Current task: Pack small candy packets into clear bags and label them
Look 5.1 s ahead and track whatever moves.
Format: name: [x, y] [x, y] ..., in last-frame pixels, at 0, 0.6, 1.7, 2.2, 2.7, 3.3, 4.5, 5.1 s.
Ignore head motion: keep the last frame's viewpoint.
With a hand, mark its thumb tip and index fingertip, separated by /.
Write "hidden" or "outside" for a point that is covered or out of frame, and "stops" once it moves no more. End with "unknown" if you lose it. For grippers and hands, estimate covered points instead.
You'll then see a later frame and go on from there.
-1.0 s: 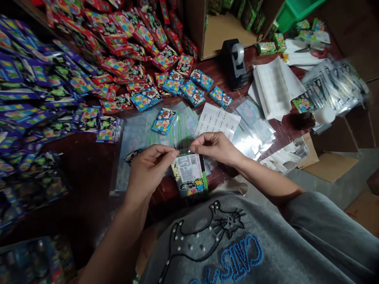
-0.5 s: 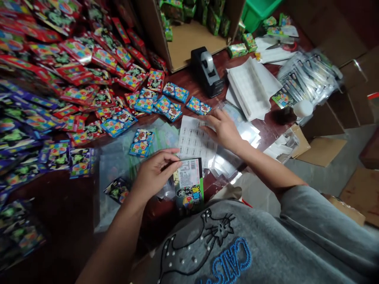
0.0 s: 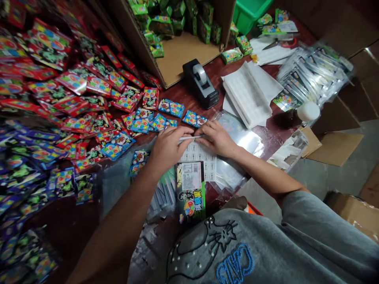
clear bag with printed card: [191, 189] [191, 189] [190, 203] [183, 228] [156, 232] [179, 240] [177, 247] [159, 277]
left hand: [191, 140]/[192, 135] [187, 134]/[184, 126] [181, 183]/[183, 178] [169, 211]/[157, 206] unknown
right hand: [195, 139]/[195, 136] [197, 130]/[197, 132] [187, 181]/[175, 151] [181, 204]/[157, 185] [164, 218]/[160, 176] [173, 224]/[153, 191] [171, 237]/[165, 229] [136, 277]/[139, 264]

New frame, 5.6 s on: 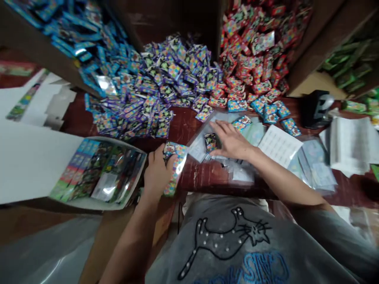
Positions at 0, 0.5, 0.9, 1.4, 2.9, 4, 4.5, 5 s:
clear bag with printed card: [174, 166] [166, 160] [171, 150] [190, 144] [182, 156] stops
blue candy packet: [242, 123] [242, 123] [242, 123] [242, 123] [242, 123] [242, 123] [261, 114] [240, 130]
purple candy packet: [211, 143] [211, 143] [233, 140] [257, 133] stops
clear bag with printed card: hidden hidden hidden hidden [216, 155] [208, 163] [223, 157] [223, 157]
left hand: [171, 157]/[161, 146] [210, 133]/[208, 127] [186, 158]/[171, 145] [195, 143]/[192, 135] [219, 150]/[216, 149] [208, 174]/[204, 172] [244, 138]/[241, 136] [238, 133]/[245, 118]
right hand: [211, 153]/[211, 124] [218, 165]/[216, 140] [230, 151]/[225, 142] [218, 171]/[216, 151] [228, 140]/[229, 136] [273, 131]/[265, 117] [258, 127]/[252, 108] [240, 134]/[245, 125]

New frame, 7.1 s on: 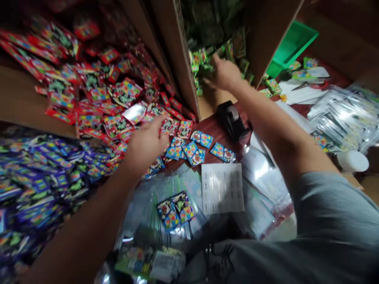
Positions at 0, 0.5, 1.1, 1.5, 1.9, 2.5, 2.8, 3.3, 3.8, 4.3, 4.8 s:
blue candy packet: [169, 214] [169, 214] [169, 214] [169, 214] [170, 212] outside [190, 282] hidden hidden hidden hidden
purple candy packet: [183, 207] [183, 207] [183, 207] [183, 207] [183, 205] [193, 250] [198, 274] outside [184, 280] hidden hidden
clear bag with printed card: [151, 264] [151, 264] [151, 264] [160, 283] outside outside outside outside outside outside outside
red candy packet: [155, 126] [209, 222] [214, 263] [206, 269] [206, 269] [206, 269] [206, 269] [206, 269] [207, 269] [208, 270] outside
green candy packet: [207, 73] [226, 207] [237, 242] [228, 277] stops
left hand: [164, 136]/[164, 117] [207, 225]/[202, 201] [218, 259]/[212, 233] outside/[163, 248] outside/[180, 259] outside outside outside outside outside/[178, 275] outside/[175, 274]
right hand: [209, 70]/[215, 61] [232, 223]/[230, 196] [233, 252]/[219, 215] [203, 265]/[184, 217] [182, 226]/[167, 204] outside outside/[181, 274] outside outside [220, 270]/[196, 251] outside/[197, 281]

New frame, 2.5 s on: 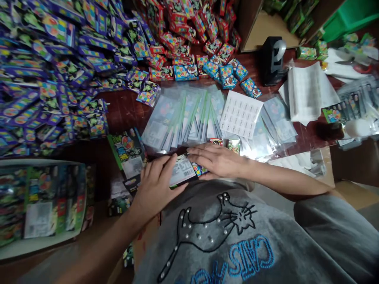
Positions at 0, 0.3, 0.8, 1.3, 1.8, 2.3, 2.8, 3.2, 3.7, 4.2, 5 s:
blue candy packet: [199, 167] [189, 170] hidden hidden hidden hidden hidden hidden hidden hidden hidden
purple candy packet: [202, 145] [200, 163] [194, 173] [188, 165] hidden hidden hidden hidden hidden hidden hidden
clear bag with printed card: [179, 171] [176, 182] [176, 182] [179, 177] [192, 166] [191, 164] [197, 152] [207, 160] [211, 140] [210, 149] [210, 145]
red candy packet: [216, 143] [216, 143] [216, 143] [216, 146] [216, 150] [215, 155] [212, 145] hidden hidden hidden hidden
green candy packet: [234, 146] [234, 146] [234, 146] [234, 146] [234, 146] [234, 146] [239, 149] [238, 155] [224, 123] hidden hidden
left hand: [183, 180]/[177, 156] [184, 190]/[169, 168] [184, 188]/[168, 169] [186, 185]/[170, 164] [194, 175]/[188, 152] [194, 173]/[188, 149] [200, 161]/[195, 137] [208, 168]/[211, 144] [220, 151]/[203, 116] [209, 137]/[197, 124] [207, 119]/[202, 123]
right hand: [199, 178]/[188, 158] [206, 177]/[189, 155] [199, 179]/[178, 160] [195, 181]/[181, 150] [219, 162]/[208, 140] [223, 164]/[206, 153] [232, 165]/[228, 132] [236, 167]/[226, 146] [234, 145]/[226, 112] [226, 131]/[224, 116] [217, 118]/[218, 122]

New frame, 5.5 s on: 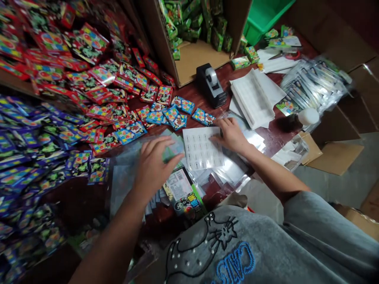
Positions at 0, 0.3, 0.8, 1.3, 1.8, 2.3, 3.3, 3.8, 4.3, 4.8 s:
white sticker sheet: [203, 148] [211, 150] [209, 146] [210, 144] [203, 157] stops
clear bag with printed card: [182, 192] [182, 192] [182, 192] [182, 192] [182, 194] [178, 203] [182, 209] [188, 226] [179, 237] [174, 240]
left hand: [183, 154]/[178, 142] [204, 135]/[201, 134] [194, 128]/[191, 134] [200, 128]/[197, 135] [169, 183]/[172, 180] [168, 191]/[168, 185] [173, 221]/[164, 221] [177, 220]/[168, 208] [158, 218]/[159, 214] [166, 220]/[159, 218]
right hand: [210, 139]/[211, 124] [221, 130]/[224, 134] [223, 121]/[226, 135] [221, 126]/[217, 128] [195, 163]/[184, 153] [169, 183]/[143, 163] [184, 191]/[190, 150] [190, 204]/[186, 173] [172, 213]/[170, 167] [176, 214]/[162, 184]

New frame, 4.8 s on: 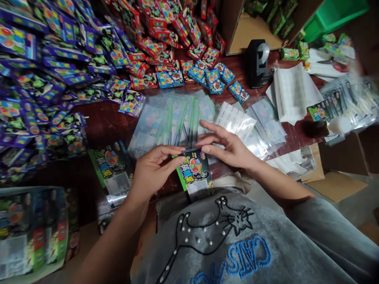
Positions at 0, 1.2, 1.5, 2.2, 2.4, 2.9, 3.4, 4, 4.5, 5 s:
clear bag with printed card: [194, 173] [90, 170] [100, 181] stops
clear bag with printed card: hidden hidden hidden [179, 151] [190, 162] [166, 152] [175, 156] [164, 158] stops
blue candy packet: [170, 79] [170, 79] [170, 79] [170, 79] [170, 79] [170, 79] [170, 79] [170, 79] [179, 95] [190, 112]
purple candy packet: [132, 103] [132, 103] [132, 103] [132, 103] [132, 103] [132, 103] [132, 103] [132, 103] [151, 116] [169, 129]
left hand: [186, 159]/[180, 156] [130, 175]/[105, 165] [175, 138]/[152, 122] [185, 153]/[181, 139] [199, 166]/[193, 151] [177, 149]/[174, 144] [172, 153]/[173, 148] [160, 175]/[157, 164] [131, 110]/[148, 99] [175, 138]/[169, 106]
right hand: [204, 150]/[196, 123] [130, 150]/[122, 135] [183, 131]/[176, 119] [189, 145]/[196, 141] [202, 156]/[200, 156] [177, 131]/[176, 111] [177, 142]/[191, 147] [184, 128]/[187, 119] [174, 85]/[155, 82] [193, 130]/[179, 103]

